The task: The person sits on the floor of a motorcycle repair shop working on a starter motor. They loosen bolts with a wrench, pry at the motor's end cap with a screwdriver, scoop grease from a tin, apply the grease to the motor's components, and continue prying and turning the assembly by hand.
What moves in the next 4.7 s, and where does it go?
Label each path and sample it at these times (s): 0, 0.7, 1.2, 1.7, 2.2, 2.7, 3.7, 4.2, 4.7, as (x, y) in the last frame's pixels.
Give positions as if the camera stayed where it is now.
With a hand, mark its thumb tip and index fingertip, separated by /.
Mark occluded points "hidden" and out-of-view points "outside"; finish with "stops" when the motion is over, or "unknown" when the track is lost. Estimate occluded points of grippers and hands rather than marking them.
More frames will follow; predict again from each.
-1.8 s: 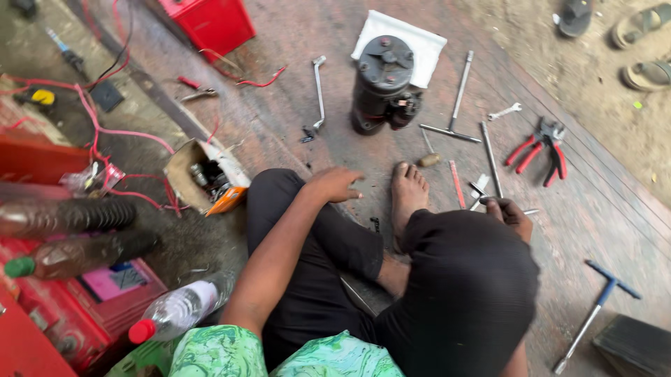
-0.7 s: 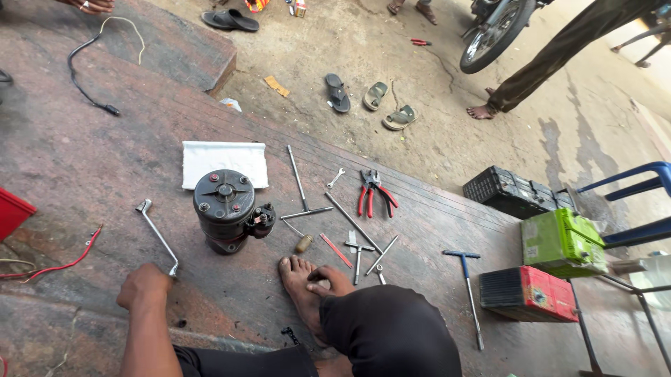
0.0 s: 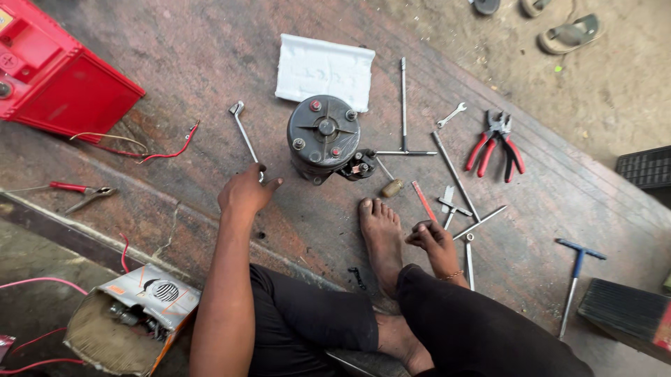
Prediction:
black starter motor: (324, 138) (324, 138) (320, 131) (323, 130) (317, 124) stops
red hacksaw blade: (424, 202) (424, 202) (414, 188) (427, 172) (316, 150) (300, 138) stops
left hand: (280, 182)/(260, 170) (285, 184)/(265, 171) (332, 186)/(280, 132) (332, 178)/(292, 118) (329, 167)/(296, 107) (335, 175)/(295, 110) (338, 174)/(296, 109) stops
right hand: (419, 225)/(412, 229) (399, 258)/(399, 266) (413, 191)/(423, 185) (427, 180)/(436, 179) (352, 148)/(335, 131) (362, 153)/(333, 142) (359, 147)/(341, 146) (353, 148)/(342, 141) (352, 151)/(345, 144)

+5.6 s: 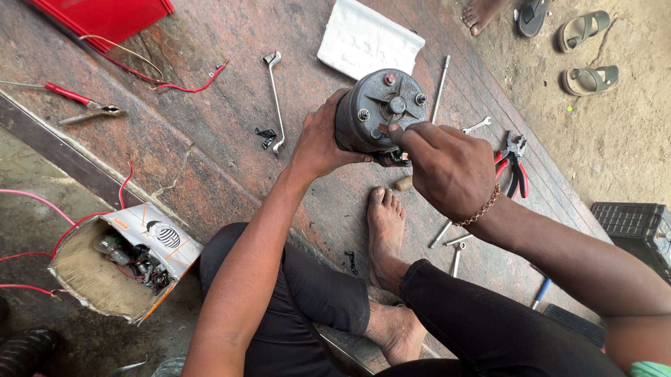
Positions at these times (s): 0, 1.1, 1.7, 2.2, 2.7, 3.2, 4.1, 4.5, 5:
red hacksaw blade: (385, 129) hidden (388, 129) (387, 148) (388, 150) (389, 150) hidden hidden (393, 142)
left hand: (370, 163)/(345, 87) (385, 161)/(364, 77) (403, 147)/(388, 72) (413, 155)/(369, 101) (411, 151)/(367, 101) (416, 151)/(370, 100) (418, 150)/(374, 105) (419, 157)/(370, 105) (410, 162)/(367, 109)
right hand: (415, 143)/(399, 138) (398, 149)/(391, 130) (405, 135)/(401, 120) (397, 152)/(408, 143) (395, 155)/(407, 152) (393, 160)/(414, 155) (403, 154)/(408, 148) (419, 149)/(406, 142) (412, 145)/(418, 135)

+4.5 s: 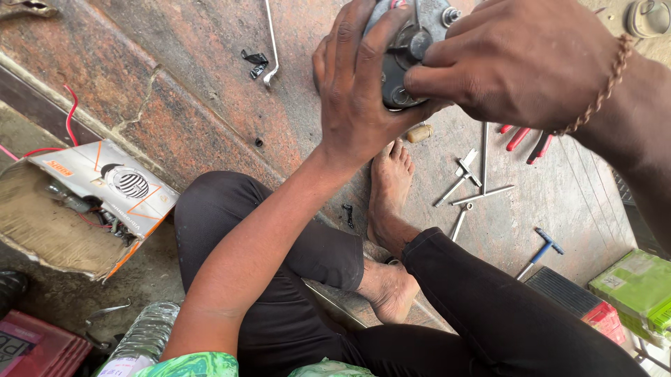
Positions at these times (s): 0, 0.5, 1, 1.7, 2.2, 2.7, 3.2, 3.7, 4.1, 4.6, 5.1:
black starter motor: (407, 47) (408, 53) (402, 51) (409, 48) (412, 43) (410, 31) (405, 26) (399, 23) (399, 31) (406, 37) (407, 43)
red hacksaw blade: hidden (418, 81) (412, 72) (407, 70) (398, 57) (393, 52) (389, 48) (378, 47) hidden hidden hidden
left hand: (446, 103)/(394, 23) (432, 109)/(390, 29) (417, 121)/(375, 14) (417, 118)/(380, 5) (424, 102)/outside (427, 93)/outside (415, 91)/outside (407, 68)/outside (409, 87)/outside (429, 114)/outside (422, 115)/outside
right hand: (452, 94)/(437, 83) (443, 87)/(454, 73) (432, 89)/(435, 64) (450, 103)/(430, 86) (415, 96)/(412, 73) (409, 89)/(415, 77) (388, 94)/(388, 73) (382, 87)/(386, 75) (397, 95)/(383, 65) (415, 70)/(411, 58) (466, 23)/(472, 9)

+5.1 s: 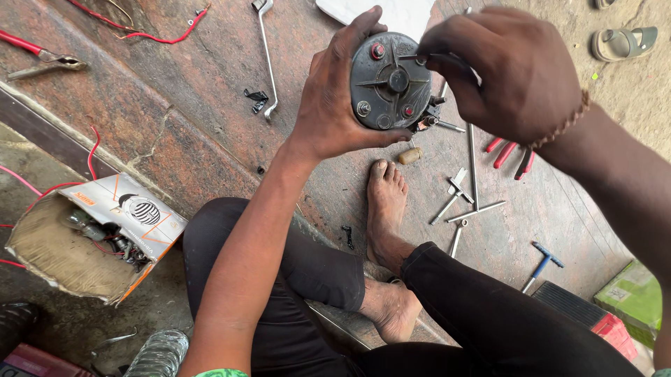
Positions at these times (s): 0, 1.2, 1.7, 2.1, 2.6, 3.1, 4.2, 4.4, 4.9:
red hacksaw blade: hidden (392, 102) (386, 98) (387, 97) (375, 96) stops
right hand: (438, 64)/(441, 53) (419, 112)/(421, 105) (410, 108)/(405, 98) (407, 110)/(404, 100) (394, 109)/(393, 95) (403, 104)/(397, 99) (402, 118)/(392, 96) (404, 116)/(394, 98) (398, 113)/(385, 93)

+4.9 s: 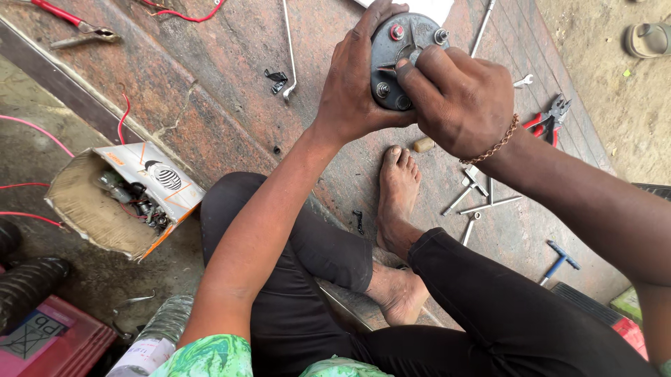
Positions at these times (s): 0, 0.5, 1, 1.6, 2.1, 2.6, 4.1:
red hacksaw blade: (389, 69) (389, 71) (391, 71) (394, 69) (403, 73) (404, 64) hidden
left hand: (427, 115)/(384, 8) (427, 118)/(383, 11) (427, 114)/(385, 5) (429, 118)/(387, 4) (429, 118)/(389, 5) (433, 125)/(395, 6) (411, 129)/(399, 5)
right hand: (414, 90)/(402, 68) (416, 89)/(407, 73) (416, 88)/(407, 71) (419, 86)/(412, 71) (425, 87)/(419, 76) (430, 74)/(421, 64) (431, 82)/(432, 61)

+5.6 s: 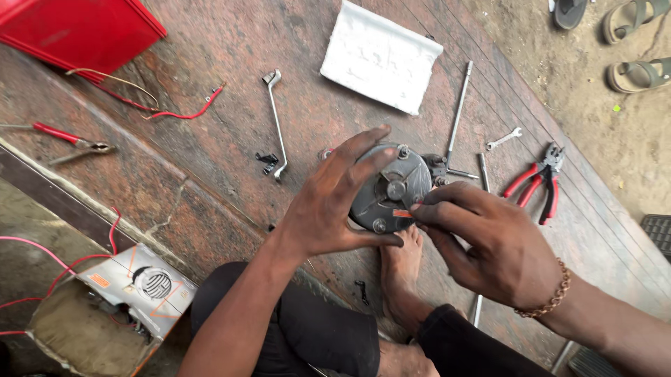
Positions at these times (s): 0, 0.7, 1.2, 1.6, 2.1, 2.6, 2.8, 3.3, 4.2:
black starter motor: (390, 188) (399, 189) (399, 189) (401, 190) (403, 190) (389, 203) (392, 204) stops
red hacksaw blade: (403, 214) (415, 210) (412, 210) (424, 211) (445, 190) (436, 167) (436, 220) (417, 217) (415, 210)
left hand: (397, 249)/(389, 154) (425, 240)/(393, 156) (425, 235)/(392, 157) (422, 245)/(405, 161) (408, 254)/(413, 166) (413, 264)/(415, 183) (413, 263)/(411, 173) (419, 247)/(406, 167) (424, 238)/(401, 167)
right hand: (432, 236)/(421, 214) (457, 230)/(433, 211) (441, 222)/(419, 211) (460, 224)/(440, 213) (456, 211)/(456, 195) (453, 184)/(454, 163) (447, 240)/(444, 196) (419, 234)/(424, 205) (419, 228)/(421, 212)

